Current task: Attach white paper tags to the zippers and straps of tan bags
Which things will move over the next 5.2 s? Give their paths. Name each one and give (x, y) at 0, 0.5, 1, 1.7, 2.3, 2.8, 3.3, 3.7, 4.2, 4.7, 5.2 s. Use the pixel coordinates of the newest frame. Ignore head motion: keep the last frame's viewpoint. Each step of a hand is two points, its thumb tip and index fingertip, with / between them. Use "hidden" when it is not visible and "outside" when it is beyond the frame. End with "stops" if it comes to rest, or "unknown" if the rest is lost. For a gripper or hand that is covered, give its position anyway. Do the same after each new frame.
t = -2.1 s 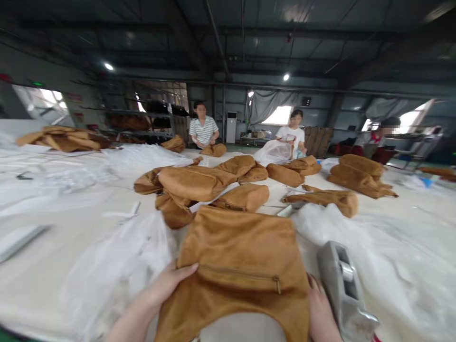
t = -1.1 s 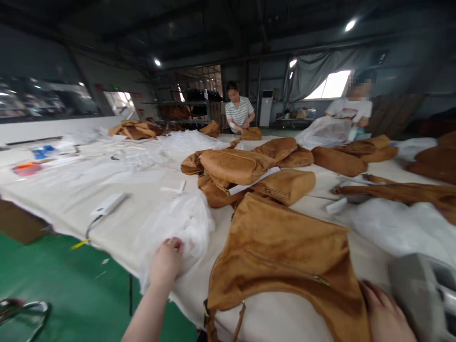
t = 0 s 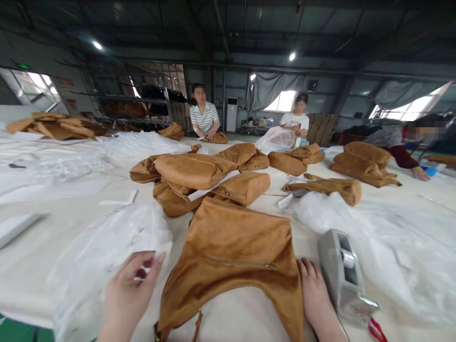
white paper tag: (160, 254) (267, 304) (251, 311) (248, 292) (247, 290) (242, 280) (242, 297) (239, 298) (240, 298) (231, 297) (236, 294)
left hand: (164, 257)/(160, 262) (266, 306)/(268, 304) (256, 312)/(252, 311) (253, 290)/(249, 295) (250, 286)/(252, 290) (244, 280)/(242, 281) (246, 293)/(243, 300) (242, 295)/(239, 302) (240, 295)/(240, 305) (232, 295)/(231, 303) (237, 294)/(239, 299)
right hand: (303, 277)/(292, 261) (304, 276)/(295, 261) (300, 279)/(297, 270) (264, 290)/(259, 295) (244, 334)/(243, 317) (247, 321)/outside outside (263, 294)/(260, 293) (256, 294)/(253, 300) (252, 296)/(243, 287) (252, 293)/(249, 294)

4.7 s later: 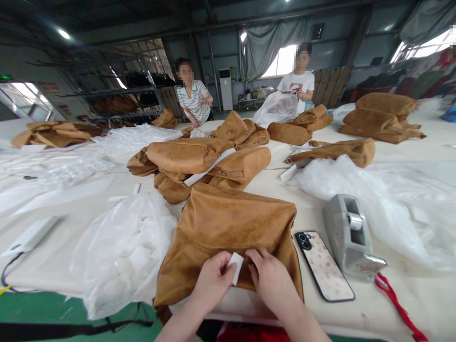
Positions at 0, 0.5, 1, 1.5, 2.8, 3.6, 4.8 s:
white paper tag: (235, 267) (241, 264) (245, 257) (246, 261) (248, 259) (245, 262) (242, 271)
left hand: (236, 265)/(236, 272) (241, 264)/(244, 268) (246, 262)/(253, 265) (247, 265)/(255, 264) (243, 260)/(250, 265) (244, 261)/(250, 269) (243, 260)/(248, 266)
right hand: (255, 264)/(246, 258) (256, 261)/(254, 263) (253, 261)/(249, 265) (255, 268)/(247, 267) (252, 256)/(249, 264) (247, 258)/(248, 272) (247, 260)/(247, 274)

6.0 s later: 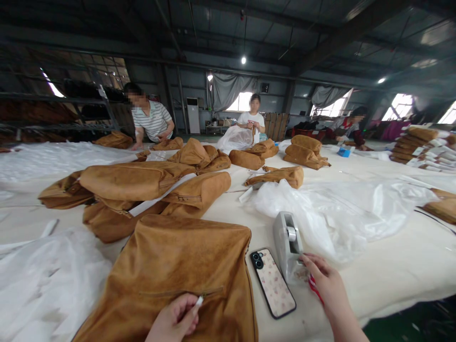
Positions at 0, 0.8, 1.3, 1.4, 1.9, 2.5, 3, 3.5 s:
white paper tag: (199, 302) (198, 304) (198, 304) (197, 307) (199, 307) (200, 309) (201, 312) (201, 312)
piece of clear tape: hidden (304, 276) (245, 300) (215, 305) (202, 307) hidden hidden hidden
left hand: (204, 304)/(200, 312) (204, 304)/(200, 314) (191, 314)/(196, 301) (190, 314)/(194, 300) (192, 319)/(199, 305) (198, 316)/(203, 313) (196, 327)/(203, 309) (197, 324)/(205, 312)
right hand: (303, 257)/(299, 259) (305, 277)/(303, 279) (251, 303)/(248, 311) (216, 304)/(220, 323) (199, 310)/(202, 323) (201, 311)/(198, 326) (204, 308)/(204, 324) (202, 311)/(200, 327)

